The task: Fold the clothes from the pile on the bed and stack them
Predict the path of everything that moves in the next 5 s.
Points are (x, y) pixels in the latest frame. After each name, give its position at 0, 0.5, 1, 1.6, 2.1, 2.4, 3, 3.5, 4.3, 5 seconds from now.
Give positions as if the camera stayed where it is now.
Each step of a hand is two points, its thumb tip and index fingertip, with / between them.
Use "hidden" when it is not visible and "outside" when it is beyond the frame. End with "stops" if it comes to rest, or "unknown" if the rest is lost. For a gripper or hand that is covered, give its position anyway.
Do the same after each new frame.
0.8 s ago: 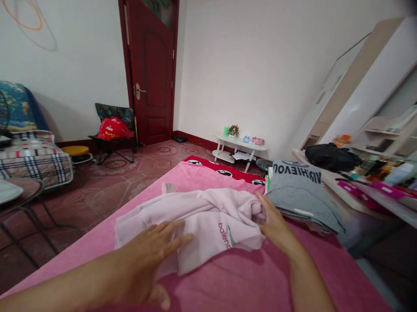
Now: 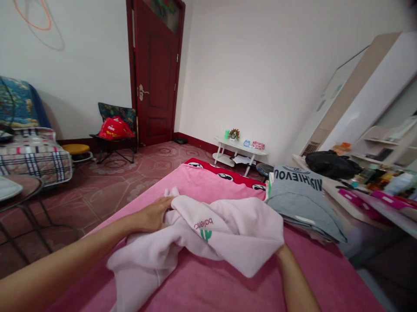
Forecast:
pale pink hoodie: (202, 234) (207, 241) (190, 184) (193, 185) (186, 180) (181, 182) (185, 182) (188, 185) stops
grey T-shirt with black lettering: (303, 201) (303, 201) (303, 201) (303, 201) (303, 201) (303, 201) (303, 201) (302, 199) (299, 194) (220, 239)
left hand: (175, 227)/(183, 203) (158, 241)/(174, 222) (183, 201)/(183, 186) (186, 198)/(189, 188) (210, 195)/(212, 175) (201, 170)/(194, 166) (218, 195)/(211, 179) (219, 206)/(215, 196) (218, 196)/(217, 185) (219, 210)/(223, 201)

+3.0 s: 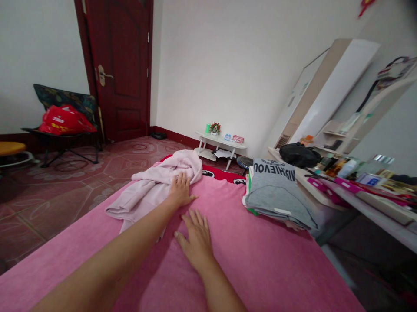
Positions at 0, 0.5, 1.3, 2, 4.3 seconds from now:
grey T-shirt with black lettering: (277, 191) (279, 192) (278, 188) (201, 245) (222, 238)
left hand: (198, 196)/(190, 178) (199, 208)/(195, 196) (196, 198)/(195, 185) (198, 215)/(202, 203) unknown
right hand: (178, 234)/(181, 217) (290, 215)/(317, 221) (285, 201)/(287, 203) (231, 224)/(241, 203) (320, 206)/(327, 205)

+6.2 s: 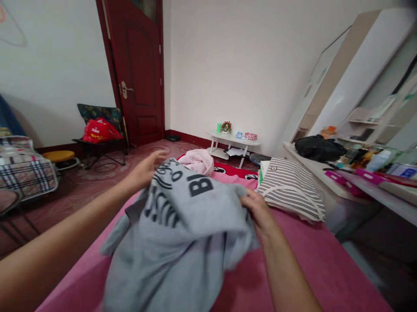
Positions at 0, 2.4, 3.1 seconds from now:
grey T-shirt with black lettering: (179, 225) (156, 173) (171, 179)
left hand: (171, 169)/(168, 157) (115, 192)/(118, 166) (151, 208)/(160, 194)

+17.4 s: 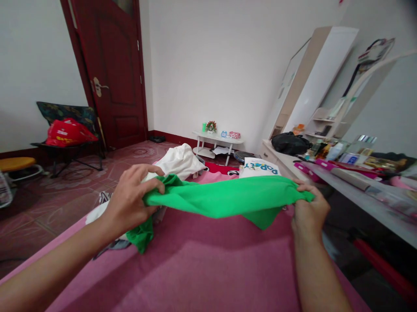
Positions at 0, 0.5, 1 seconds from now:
bright green top: (222, 198) (218, 245) (207, 248)
right hand: (295, 196)/(299, 190) (308, 204)/(314, 200) (282, 191)/(280, 185)

